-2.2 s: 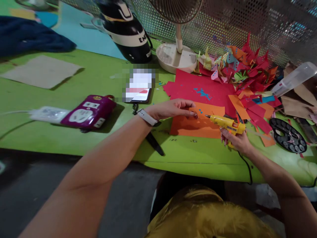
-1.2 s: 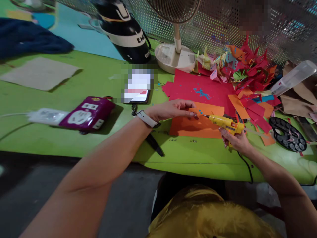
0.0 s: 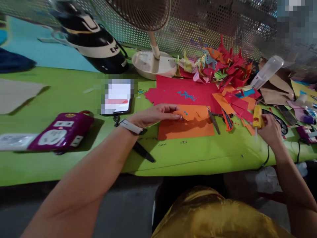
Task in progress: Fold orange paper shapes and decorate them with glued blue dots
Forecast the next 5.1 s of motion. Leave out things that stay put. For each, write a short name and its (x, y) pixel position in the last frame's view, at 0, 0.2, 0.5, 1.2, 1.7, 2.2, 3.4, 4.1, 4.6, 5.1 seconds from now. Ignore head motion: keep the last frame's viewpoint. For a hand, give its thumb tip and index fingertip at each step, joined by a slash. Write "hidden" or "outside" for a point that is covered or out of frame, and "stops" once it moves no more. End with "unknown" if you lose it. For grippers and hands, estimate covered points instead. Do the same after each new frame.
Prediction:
yellow hot glue gun: (258, 118) (271, 125) (271, 127) stops
metal tweezers: (214, 122) (214, 122) (214, 122) (214, 122) (214, 122) (214, 122) (207, 103) (207, 95) stops
right hand: (253, 124)/(258, 118) (267, 131)/(272, 124) (268, 132)/(275, 126) (236, 117)/(236, 117) (231, 116)/(234, 119) (216, 122)/(221, 120) (201, 104)/(203, 109) (200, 95)/(197, 96) stops

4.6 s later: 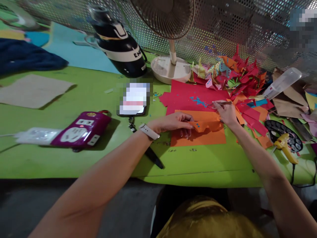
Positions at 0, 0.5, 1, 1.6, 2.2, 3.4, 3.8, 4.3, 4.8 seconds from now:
metal tweezers: (220, 103) (220, 104) (219, 104) (220, 104) (228, 103) (225, 121) (227, 123) stops
left hand: (195, 129)/(194, 129) (196, 130)/(193, 129) (196, 130)/(194, 129) (195, 130)/(194, 130) (196, 126)/(193, 127) (196, 123)/(191, 121) stops
right hand: (213, 102)/(211, 104) (212, 103)/(209, 104) (212, 103)/(209, 104) (212, 103)/(211, 104) (219, 99)/(217, 101) (218, 120)/(215, 120) stops

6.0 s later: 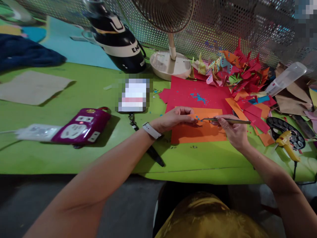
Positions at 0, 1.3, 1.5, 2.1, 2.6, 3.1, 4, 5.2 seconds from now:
folded orange paper shape: (204, 118) (206, 113) (206, 112) (206, 113) (206, 113) (206, 114) (206, 115) (213, 102)
metal tweezers: (227, 120) (230, 118) (230, 118) (230, 118) (231, 119) (230, 118) (230, 118) (237, 115)
left hand: (198, 121)/(194, 120) (198, 120)/(194, 120) (199, 120)/(195, 120) (199, 119)/(194, 120) (199, 120)/(194, 120) (199, 120)/(195, 121) (198, 121)/(194, 121) (197, 111)/(200, 104)
right hand: (219, 120)/(215, 119) (222, 117)/(219, 116) (222, 117)/(218, 116) (222, 118)/(218, 117) (223, 117)/(220, 116) (223, 117)/(219, 116) (223, 117)/(220, 117) (225, 111)/(227, 104)

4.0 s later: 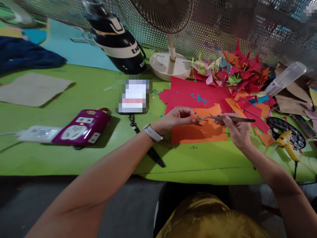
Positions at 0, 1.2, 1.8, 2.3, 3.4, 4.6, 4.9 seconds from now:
folded orange paper shape: (206, 115) (213, 102) (203, 110) (203, 110) (201, 115) (212, 116) (211, 117)
metal tweezers: (230, 118) (236, 115) (228, 118) (229, 118) (225, 132) (229, 121) (246, 113)
left hand: (198, 121)/(194, 122) (197, 111)/(200, 104) (209, 122)/(207, 117) (208, 118)/(206, 114) (210, 118)/(209, 122) (213, 127)/(211, 125) (210, 123)/(209, 122)
right hand: (223, 117)/(219, 117) (225, 112)/(227, 104) (216, 118)/(215, 112) (218, 117)/(219, 110) (209, 127)/(215, 122) (216, 121)/(223, 113) (247, 109)/(237, 102)

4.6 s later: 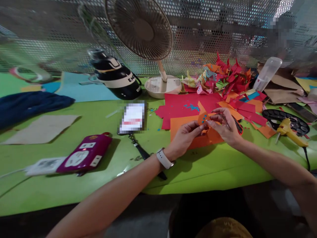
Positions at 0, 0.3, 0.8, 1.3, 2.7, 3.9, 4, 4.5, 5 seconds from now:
metal tweezers: (221, 118) (234, 105) (227, 111) (226, 111) (224, 114) (227, 111) (224, 115) (227, 111) (226, 111)
left hand: (207, 127)/(206, 126) (203, 124)/(203, 124) (200, 121)/(199, 122) stops
right hand: (208, 120)/(215, 112) (232, 101)/(224, 98) (225, 104)/(221, 105) (222, 106)/(220, 108) (221, 110)/(219, 110) (222, 109)/(220, 109) (221, 110)/(219, 110) (224, 107)/(222, 108) (222, 108)/(220, 109)

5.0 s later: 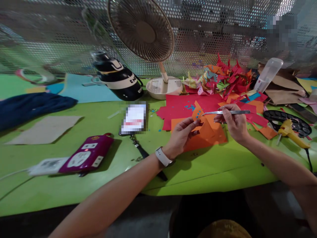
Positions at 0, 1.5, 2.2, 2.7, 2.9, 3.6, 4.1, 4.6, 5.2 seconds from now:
yellow hot glue gun: (290, 131) (290, 131) (290, 131) (290, 131) (291, 130) (302, 116) (221, 118) (221, 122) (220, 123)
folded orange paper shape: (201, 116) (199, 116) (196, 115) (190, 114) (189, 112) (191, 112) (189, 109) stops
metal tweezers: (227, 112) (218, 128) (218, 128) (218, 128) (218, 128) (218, 128) (218, 128) hidden hidden
right hand: (223, 109)/(221, 110) (222, 122)/(212, 123) (209, 121)/(207, 118) (236, 118)/(232, 114) (281, 131)/(281, 124) (295, 125)/(299, 121) (216, 127)/(219, 125) (214, 130)/(218, 131) (213, 131)/(217, 130)

